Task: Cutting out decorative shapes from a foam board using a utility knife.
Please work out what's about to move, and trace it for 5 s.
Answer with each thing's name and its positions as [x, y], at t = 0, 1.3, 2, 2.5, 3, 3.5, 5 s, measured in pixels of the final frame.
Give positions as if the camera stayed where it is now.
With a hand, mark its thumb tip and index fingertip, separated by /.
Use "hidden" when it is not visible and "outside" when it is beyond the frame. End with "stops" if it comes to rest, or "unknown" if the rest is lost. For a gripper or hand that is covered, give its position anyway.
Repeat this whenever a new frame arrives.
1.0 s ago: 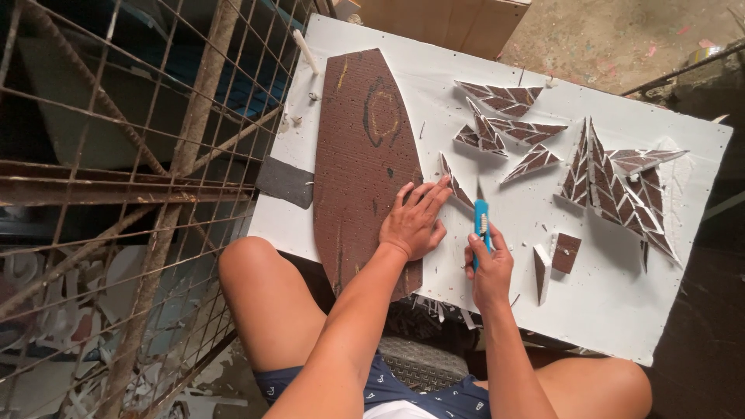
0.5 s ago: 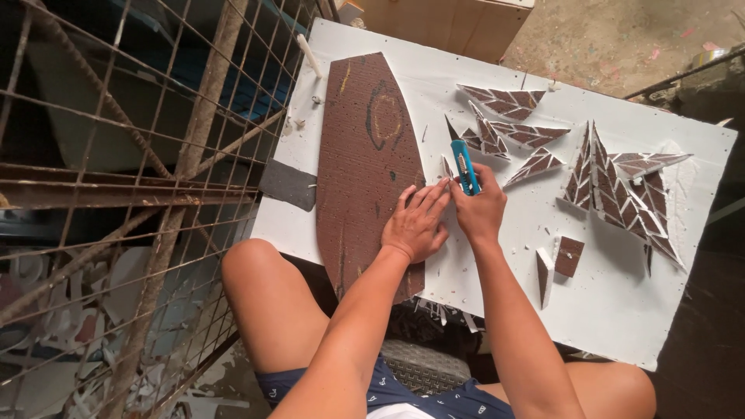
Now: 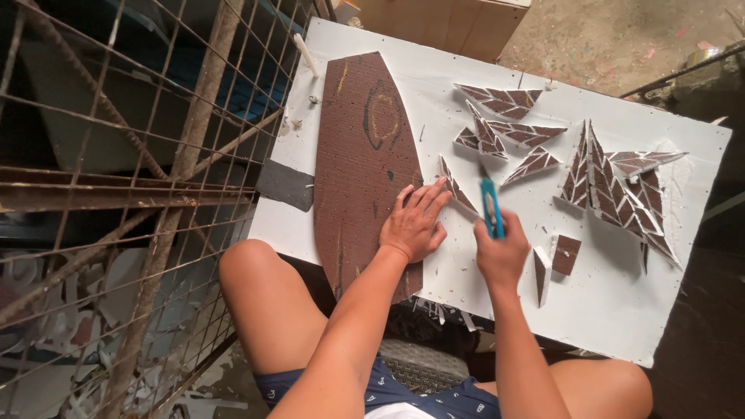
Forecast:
blue utility knife: [490, 203] [458, 223] [464, 231] [463, 230] [461, 231] [484, 236] [476, 205]
right hand: [479, 224]/[490, 214] [452, 255]/[462, 222] [460, 253]/[472, 225] [461, 251]/[469, 225] [458, 250]/[467, 225] [473, 249]/[485, 229] [461, 218]/[473, 213]

